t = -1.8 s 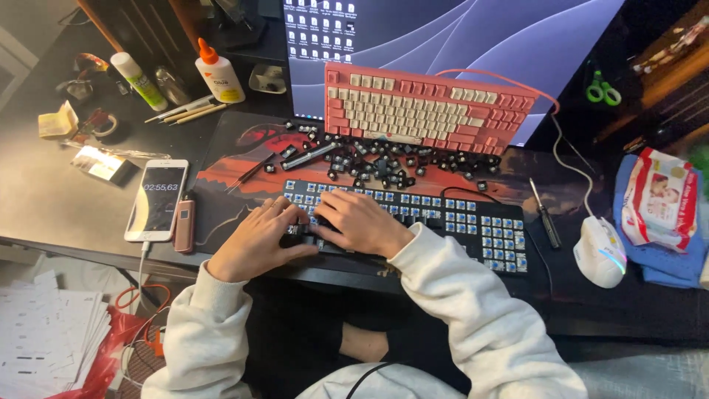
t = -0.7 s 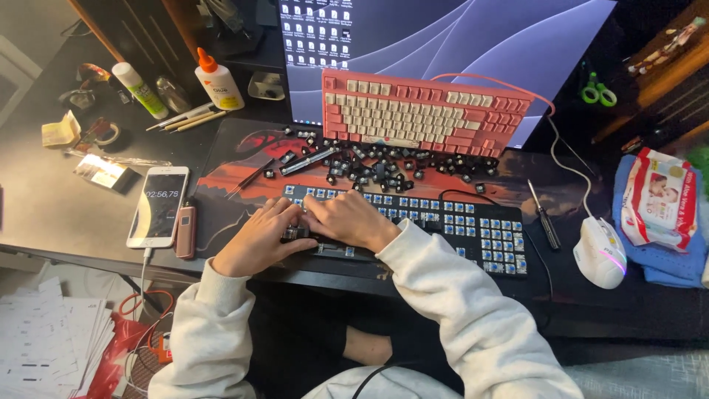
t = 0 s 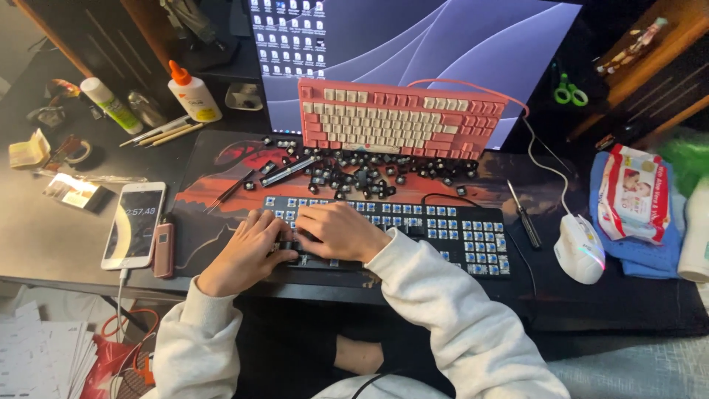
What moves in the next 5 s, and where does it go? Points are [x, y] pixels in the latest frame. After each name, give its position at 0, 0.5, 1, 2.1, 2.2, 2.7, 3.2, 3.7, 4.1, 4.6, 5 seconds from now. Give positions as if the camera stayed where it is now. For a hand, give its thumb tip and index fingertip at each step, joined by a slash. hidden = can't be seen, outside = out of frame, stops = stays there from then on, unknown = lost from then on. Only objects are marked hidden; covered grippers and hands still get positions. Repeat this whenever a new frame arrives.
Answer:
left hand: [295, 257]/[287, 239] [294, 250]/[287, 237] [263, 211]/[279, 167] [265, 271]/[255, 248] [268, 271]/[256, 248] [268, 269]/[256, 248] [267, 262]/[256, 242] [271, 260]/[269, 242] [267, 264]/[265, 245] [270, 266]/[271, 243] [256, 277]/[267, 247]
right hand: [296, 237]/[301, 232] [297, 235]/[304, 232] [298, 236]/[300, 231] [271, 266]/[283, 247] [264, 265]/[277, 247] [263, 263]/[271, 250] [269, 244]/[268, 229] [282, 252]/[297, 243] [277, 258]/[292, 245] [274, 257]/[289, 248] [273, 262]/[286, 251]

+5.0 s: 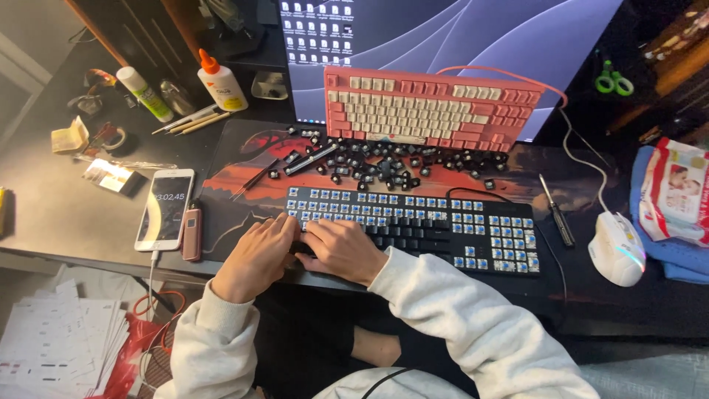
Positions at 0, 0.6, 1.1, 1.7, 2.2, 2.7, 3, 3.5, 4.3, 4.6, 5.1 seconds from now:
white computer mouse: [617, 249] [617, 249] [617, 249] [617, 249] [617, 249] [617, 249] [614, 243] [607, 246] stops
left hand: [277, 266]/[288, 238] [292, 264]/[295, 235] [303, 260]/[304, 234] [302, 260]/[299, 237] [293, 265]/[303, 232] [321, 257]/[320, 228] [325, 249]/[317, 231] [323, 247]/[318, 233] [335, 214]/[320, 220] [332, 214]/[321, 221] [330, 209]/[317, 228]
right hand: [294, 252]/[307, 241] [336, 200]/[338, 174] [316, 253]/[325, 238] [308, 255]/[318, 244] [324, 211]/[317, 198] [559, 211]/[575, 190] [601, 240]/[616, 215] [596, 247]/[602, 224] stops

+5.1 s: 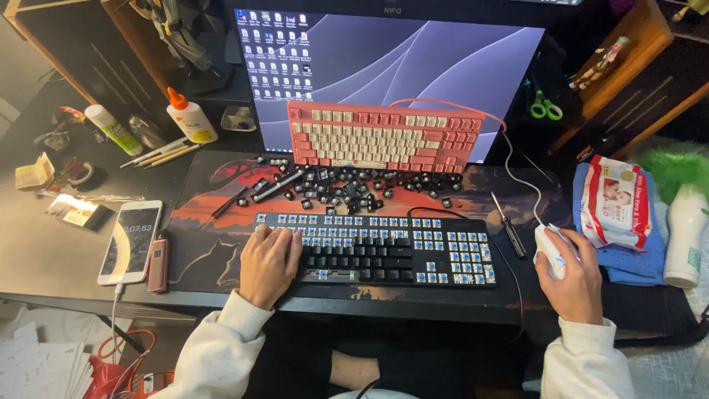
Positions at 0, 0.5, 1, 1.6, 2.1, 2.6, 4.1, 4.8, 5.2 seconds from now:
left hand: [300, 233]/[287, 252] [300, 196]/[283, 197] [320, 256]/[313, 243] [309, 237]/[302, 243] [320, 234]/[308, 236] [298, 200]/[290, 178] [271, 221]/[271, 235] stops
right hand: [544, 254]/[547, 231] [543, 253]/[546, 231] [542, 254]/[548, 227] [538, 244]/[545, 223] [399, 255]/[393, 241] [335, 254]/[334, 248] [289, 271]/[300, 264] [324, 229]/[303, 220] [308, 267]/[313, 250]

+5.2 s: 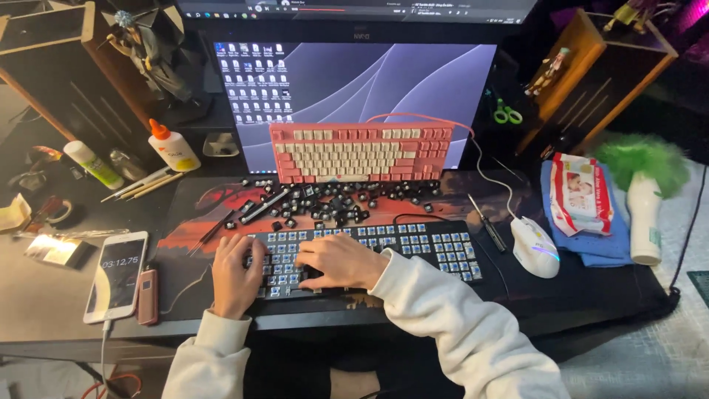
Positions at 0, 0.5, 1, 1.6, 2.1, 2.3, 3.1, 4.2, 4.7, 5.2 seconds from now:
right hand: [300, 283]/[302, 267] [302, 285]/[310, 274] [305, 281]/[312, 280] [304, 275]/[316, 275] [315, 250]/[314, 243] [306, 277]/[310, 262] [289, 265]/[303, 263] [300, 264]/[307, 263] [315, 252]/[309, 252] [322, 230]/[320, 226]

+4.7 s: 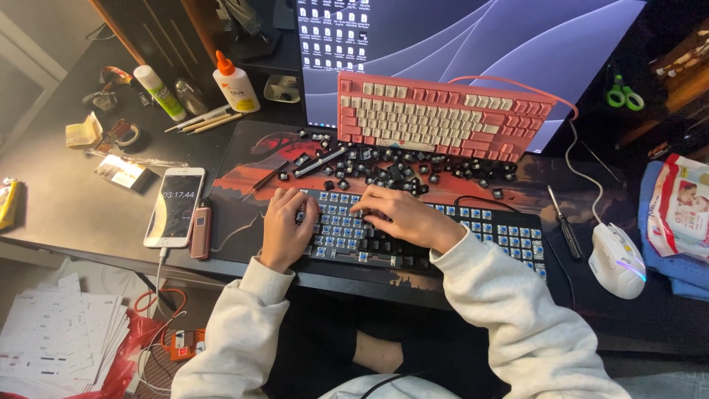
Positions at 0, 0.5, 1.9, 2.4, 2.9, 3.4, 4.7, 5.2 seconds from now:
right hand: [368, 219]/[361, 218] [378, 197]/[376, 193] [363, 218]/[363, 211] [357, 251]/[360, 241] [347, 247]/[360, 239] [351, 245]/[366, 238] [336, 352]/[334, 356] [351, 370]/[338, 365]

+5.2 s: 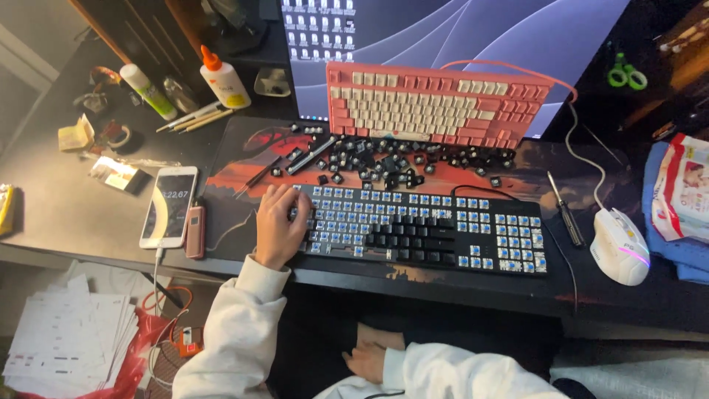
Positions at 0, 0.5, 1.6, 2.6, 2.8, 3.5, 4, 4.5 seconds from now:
right hand: [357, 362]/[344, 357] [349, 371]/[338, 346] [370, 381]/[377, 379] [373, 381]/[373, 377] [371, 380]/[371, 377] [371, 378]/[368, 380] [371, 377]/[367, 379] [375, 352]/[361, 347]

